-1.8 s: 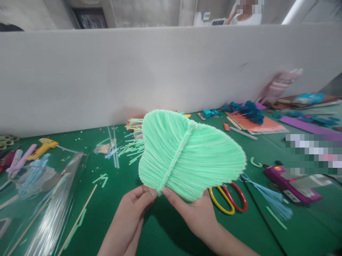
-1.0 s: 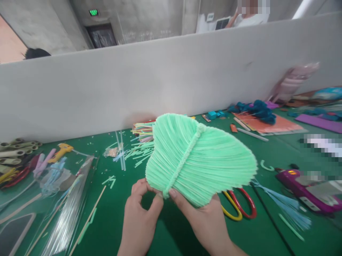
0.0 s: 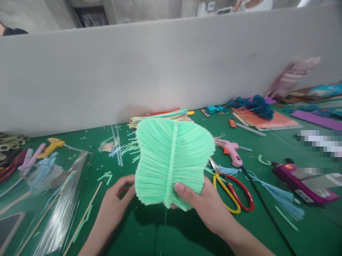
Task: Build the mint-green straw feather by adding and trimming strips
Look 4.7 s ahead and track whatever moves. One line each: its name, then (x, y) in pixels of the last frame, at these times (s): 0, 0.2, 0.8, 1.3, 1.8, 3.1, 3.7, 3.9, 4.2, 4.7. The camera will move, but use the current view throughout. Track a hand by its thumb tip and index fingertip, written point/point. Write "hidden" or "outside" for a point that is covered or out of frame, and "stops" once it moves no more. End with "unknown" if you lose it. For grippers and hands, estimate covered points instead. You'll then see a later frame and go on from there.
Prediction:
mint-green pipe-cleaner feather: (173, 162) (163, 166) (162, 164) (151, 178) (134, 172) (132, 177) (134, 173) (139, 172) (139, 171) (153, 160)
left hand: (138, 185)/(137, 182) (133, 180)/(134, 183) (134, 181)/(130, 197) (140, 185)/(141, 173) (131, 181)/(127, 170) (137, 183)/(129, 172) (147, 191)/(138, 176) (145, 192)/(138, 177) (145, 192)/(139, 180) (150, 191)/(148, 190)
right hand: (175, 184)/(168, 185) (175, 175)/(167, 183) (175, 169)/(164, 179) (170, 175)/(164, 198) (160, 191)/(160, 192) (154, 191)/(147, 189) (154, 189)/(151, 193) (151, 199)/(149, 200) (151, 200)/(144, 192) (155, 190)/(152, 184)

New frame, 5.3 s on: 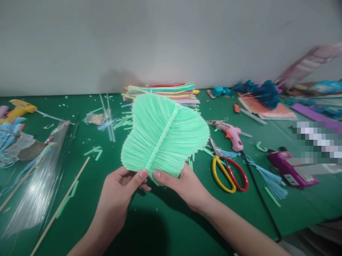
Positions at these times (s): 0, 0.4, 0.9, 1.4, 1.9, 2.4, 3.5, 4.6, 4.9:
mint-green pipe-cleaner feather: (164, 137) (165, 135) (168, 137) (162, 137) (163, 135) (161, 134) (165, 135) (128, 136) (133, 136)
left hand: (149, 170)/(146, 173) (151, 170)/(147, 174) (149, 172)/(147, 172) (146, 168)/(142, 175) (146, 168)/(142, 173) (143, 166)/(140, 172) (147, 169)/(144, 173) (144, 169)/(134, 150) (146, 172)/(134, 151)
right hand: (156, 172)/(152, 158) (154, 174)/(150, 163) (151, 179)/(148, 163) (160, 164)/(155, 163) (156, 171)/(152, 160) (153, 179)/(150, 164) (151, 184)/(148, 174) (160, 172)/(162, 172) (160, 182)/(154, 173)

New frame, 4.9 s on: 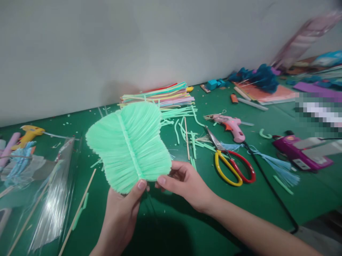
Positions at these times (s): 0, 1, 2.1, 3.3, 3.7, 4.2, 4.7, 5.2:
mint-green pipe-cleaner feather: (129, 146) (169, 225) (164, 217) (169, 214) (168, 213) (168, 213) (167, 213) (162, 207)
left hand: (147, 177)/(134, 158) (119, 197)/(128, 190) (165, 183)/(163, 187) (159, 178)/(157, 182) (157, 178)/(157, 183) (158, 178)/(158, 184) (156, 178)/(157, 184) (153, 174)/(152, 177)
right hand: (157, 186)/(153, 178) (148, 166)/(145, 174) (168, 188)/(167, 181) (163, 182)/(165, 180) (161, 180)/(163, 180) (164, 180)/(165, 180) (163, 181)/(164, 181) (164, 168)/(166, 170)

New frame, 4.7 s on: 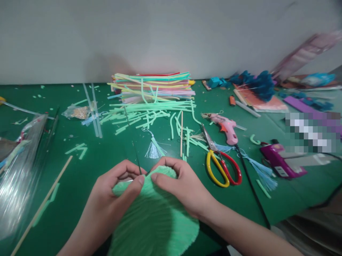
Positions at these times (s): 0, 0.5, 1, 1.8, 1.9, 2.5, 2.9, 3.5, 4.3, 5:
mint-green pipe-cleaner feather: (152, 215) (147, 208) (149, 208) (145, 211) (144, 200) (126, 145) (128, 141) (126, 137) (132, 134) (140, 130)
left hand: (144, 174)/(144, 181) (140, 169)/(139, 171) (144, 170)/(142, 176) (144, 168)/(142, 174) (115, 150)/(125, 151) (111, 150)/(121, 135) (116, 158)/(117, 134) (120, 159)/(115, 134) (133, 169)/(128, 146) (139, 177)/(136, 164)
right hand: (151, 178)/(152, 178) (155, 163)/(157, 166) (147, 166)/(148, 167) (145, 169)/(145, 170) (158, 153)/(158, 153) (144, 187)/(133, 182) (145, 181)/(139, 164) (152, 176)/(147, 179) (143, 183)/(135, 166) (146, 186)/(137, 165)

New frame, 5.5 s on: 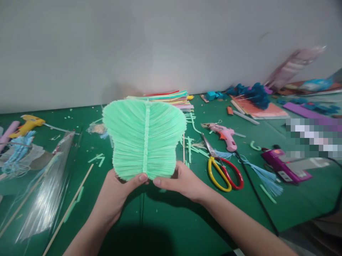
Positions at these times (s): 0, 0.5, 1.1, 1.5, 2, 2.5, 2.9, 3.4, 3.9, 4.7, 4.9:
mint-green pipe-cleaner feather: (146, 139) (139, 145) (140, 150) (138, 150) (132, 146) (130, 151) (132, 151) (131, 150) (132, 152) (119, 144) (123, 145)
left hand: (148, 172)/(146, 170) (140, 162)/(132, 146) (130, 161)/(132, 153) (131, 162)/(132, 153) (138, 165)/(133, 148) (138, 165)/(124, 149) (138, 163)/(127, 148) (138, 164)/(126, 148) (141, 165)/(127, 148) (146, 174)/(132, 157) (149, 177)/(137, 161)
right hand: (155, 182)/(145, 169) (153, 188)/(144, 171) (167, 166)/(170, 174) (152, 178)/(150, 180) (153, 180)/(149, 176) (152, 184)/(149, 176) (152, 184)/(148, 170) (152, 179)/(149, 167) (155, 175)/(153, 161) (162, 172)/(160, 172) (165, 171)/(164, 175)

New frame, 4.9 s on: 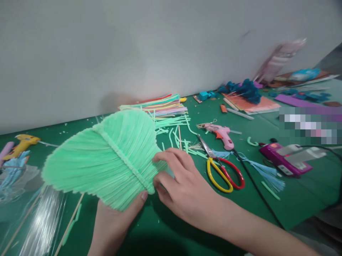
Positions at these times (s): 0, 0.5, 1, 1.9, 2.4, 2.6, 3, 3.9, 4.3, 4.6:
mint-green pipe-cleaner feather: (116, 158) (115, 157) (118, 157) (136, 169) (136, 186) (154, 206) (149, 203) (144, 197) (142, 190) (139, 188)
right hand: (160, 182)/(161, 185) (163, 184)/(159, 188) (159, 181)/(160, 180) (157, 169)/(170, 175) (141, 199)/(145, 175) (158, 216)/(157, 186) (156, 219)/(152, 186) (158, 215)/(160, 168) (164, 219)/(162, 175) (168, 213)/(163, 177)

